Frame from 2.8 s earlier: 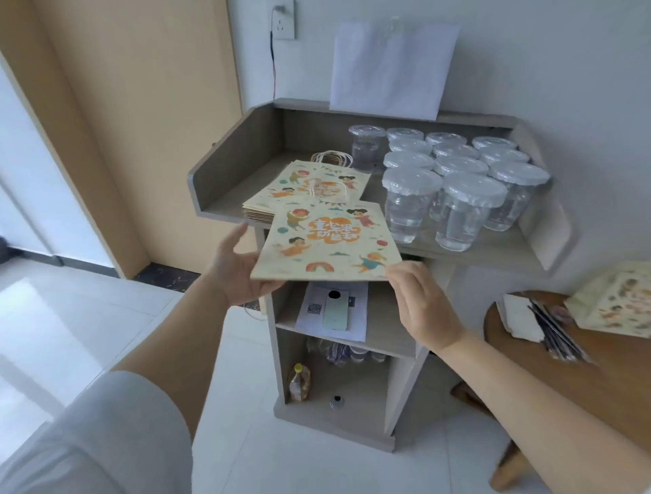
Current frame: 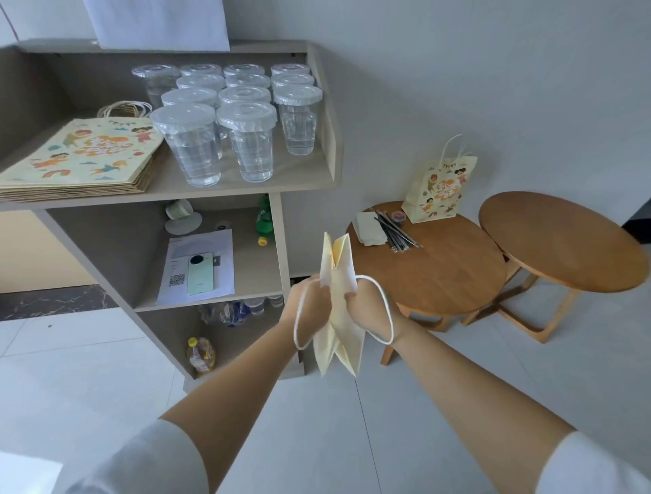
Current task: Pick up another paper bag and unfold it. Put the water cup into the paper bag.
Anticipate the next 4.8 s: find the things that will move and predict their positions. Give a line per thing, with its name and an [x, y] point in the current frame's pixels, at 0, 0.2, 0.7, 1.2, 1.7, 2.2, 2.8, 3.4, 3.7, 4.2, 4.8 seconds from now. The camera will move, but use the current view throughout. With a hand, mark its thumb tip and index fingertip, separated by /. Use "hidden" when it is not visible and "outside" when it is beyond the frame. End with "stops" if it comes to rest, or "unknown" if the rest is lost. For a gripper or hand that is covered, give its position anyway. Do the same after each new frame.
printed paper bag: [339, 304] [343, 297] [339, 273] [345, 277] [349, 284] [402, 277] [433, 238] [442, 229] [433, 231] stops
left hand: [322, 285]/[326, 291] [327, 284]/[327, 281] [288, 260]/[289, 259] [292, 264]/[295, 265] [294, 264]/[296, 267] [378, 252]/[373, 265] [404, 227]/[410, 228] [400, 208]/[403, 211] [365, 202]/[365, 209] [260, 180]/[240, 170] [287, 154]/[251, 142]
right hand: [347, 292]/[343, 295] [356, 287]/[351, 295] [405, 265]/[397, 264] [399, 258]/[397, 259] [401, 273]/[399, 276] [435, 260]/[433, 269] [456, 224]/[456, 233] [456, 197]/[453, 201] [396, 185]/[393, 183] [280, 151]/[281, 139] [242, 132]/[255, 116]

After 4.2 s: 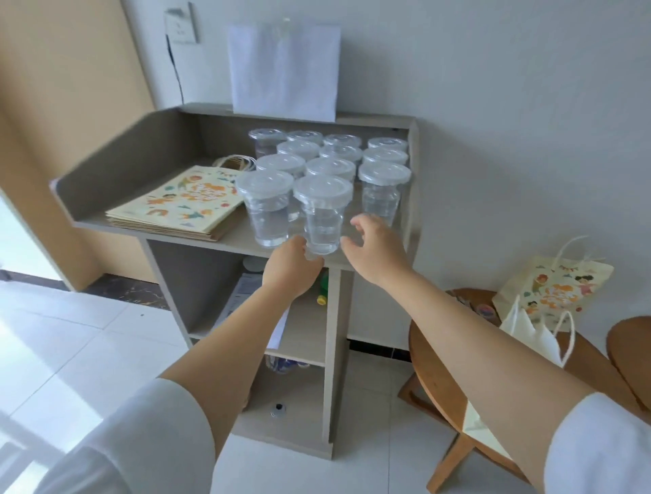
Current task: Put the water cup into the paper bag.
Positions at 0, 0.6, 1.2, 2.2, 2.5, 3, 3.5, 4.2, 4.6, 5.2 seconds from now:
printed paper bag: [521, 362] [521, 362] [521, 362] [521, 371] [508, 355] [501, 357] [510, 359] [510, 363] [511, 373] [511, 373]
lidded plastic water cup: [322, 213] [325, 220] [464, 362] [549, 304] [545, 320] [526, 345] [536, 357] [518, 370] stops
left hand: [318, 255]/[302, 240] [352, 235]/[321, 214] [489, 412]/[451, 354] [523, 347]/[489, 345] [499, 357]/[464, 312] [505, 367]/[486, 310] [516, 367]/[494, 311] [526, 357]/[492, 308] [490, 302]/[490, 309] [443, 312]/[431, 306]
right hand: [344, 232]/[350, 218] [309, 208]/[329, 191] [456, 387]/[461, 318] [552, 312]/[542, 268] [541, 326]/[536, 296] [541, 365]/[506, 325] [527, 362]/[513, 332] [508, 375]/[510, 347] [545, 299]/[552, 303] [474, 313]/[476, 317]

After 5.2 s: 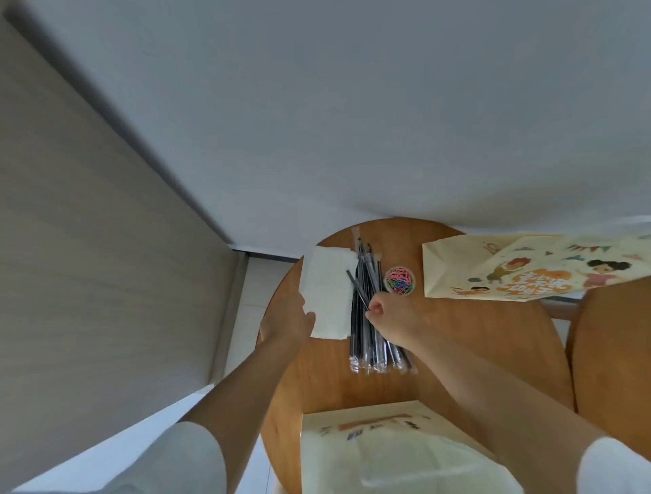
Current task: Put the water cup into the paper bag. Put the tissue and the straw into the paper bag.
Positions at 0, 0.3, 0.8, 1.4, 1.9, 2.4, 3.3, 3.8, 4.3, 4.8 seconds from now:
white tissue: [329, 290] [329, 290] [330, 287] [363, 277] [462, 484] outside hidden outside hidden hidden
wrapped black straw: [360, 292] [360, 295] [361, 290] [365, 277] [476, 394] outside outside outside outside outside
left hand: [313, 307]/[301, 285] [319, 300]/[301, 291] [320, 285]/[313, 283] [365, 289]/[369, 295] [445, 445]/[465, 444] outside outside/[329, 485] outside outside/[291, 490] outside/[349, 486]
right hand: [370, 308]/[372, 313] [361, 309]/[369, 310] [363, 302]/[364, 307] [351, 284]/[359, 291] [459, 452]/[474, 431] outside unknown

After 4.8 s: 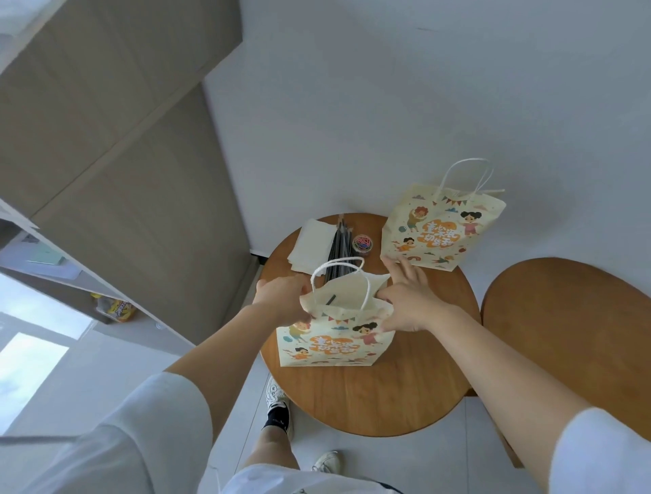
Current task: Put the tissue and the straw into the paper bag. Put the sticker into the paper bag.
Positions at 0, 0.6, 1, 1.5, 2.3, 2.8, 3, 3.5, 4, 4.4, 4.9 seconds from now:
left hand: [312, 315]/[306, 288] [334, 306]/[329, 296] [329, 308]/[320, 303] [322, 298]/[311, 301] [324, 255]/[325, 264] [326, 239]/[327, 249] [326, 244]/[328, 251] [329, 245]/[331, 252] [332, 242]/[336, 248] [354, 219]/[358, 224] [351, 206]/[355, 207]
right hand: [377, 326]/[371, 304] [365, 319]/[394, 279] [402, 288]/[379, 306] [377, 312]/[371, 300] [379, 271]/[380, 279] [368, 237]/[366, 244] [364, 236]/[365, 241] [366, 238]/[363, 240] [365, 227]/[362, 229] [363, 219]/[361, 222] [360, 222]/[358, 222]

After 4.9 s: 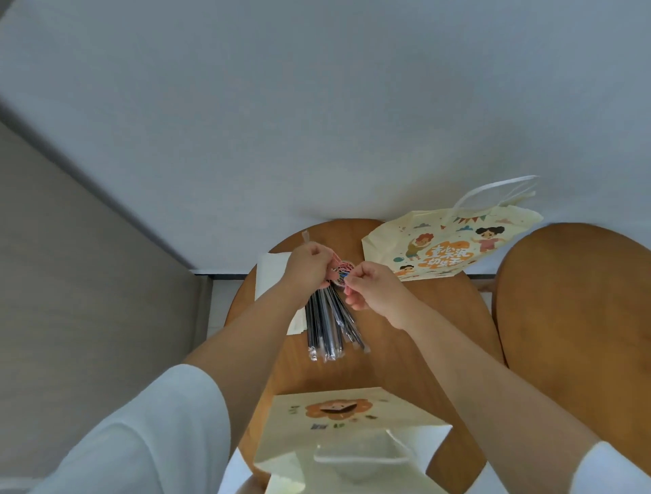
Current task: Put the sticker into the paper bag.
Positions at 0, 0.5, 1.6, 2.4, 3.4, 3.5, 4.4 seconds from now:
printed paper bag: [348, 440] [348, 440] [348, 440] [343, 430] [337, 416] [337, 412] [369, 379]
small paper clip: [344, 280] [367, 280] outside [372, 485] [353, 464] [351, 452] hidden
left hand: [326, 253]/[335, 258] [338, 267]/[337, 266] outside/[309, 424] [356, 456]/[349, 454] [347, 444]/[342, 447] [350, 446]/[345, 448] [385, 415]/[364, 399]
right hand: [346, 278]/[345, 284] [366, 282]/[365, 288] outside [381, 481]/[356, 453] [361, 468]/[353, 456] [366, 477]/[358, 470] [484, 408]/[502, 423]

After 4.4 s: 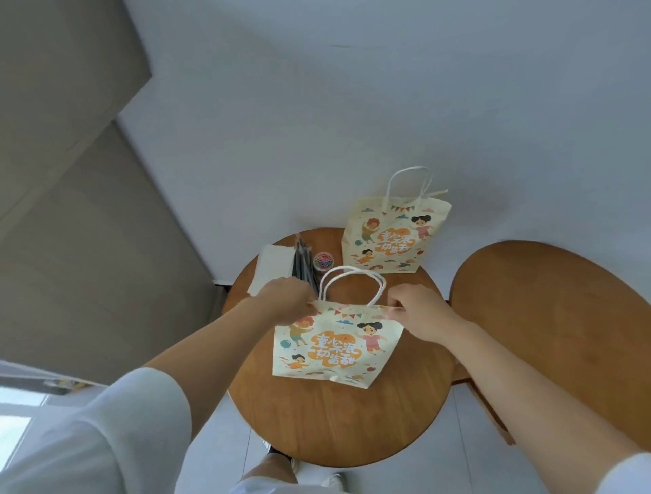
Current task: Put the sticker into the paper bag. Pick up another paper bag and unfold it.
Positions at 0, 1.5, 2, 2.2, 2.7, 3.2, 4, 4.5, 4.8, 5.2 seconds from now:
printed paper bag: [336, 342] [387, 264] stops
left hand: [319, 307]/[309, 305] [307, 259]/[304, 258] [8, 412]/[33, 383] outside outside outside outside outside unknown
right hand: [386, 307]/[396, 315] [343, 272]/[347, 253] [38, 431]/[57, 410] outside outside outside unknown

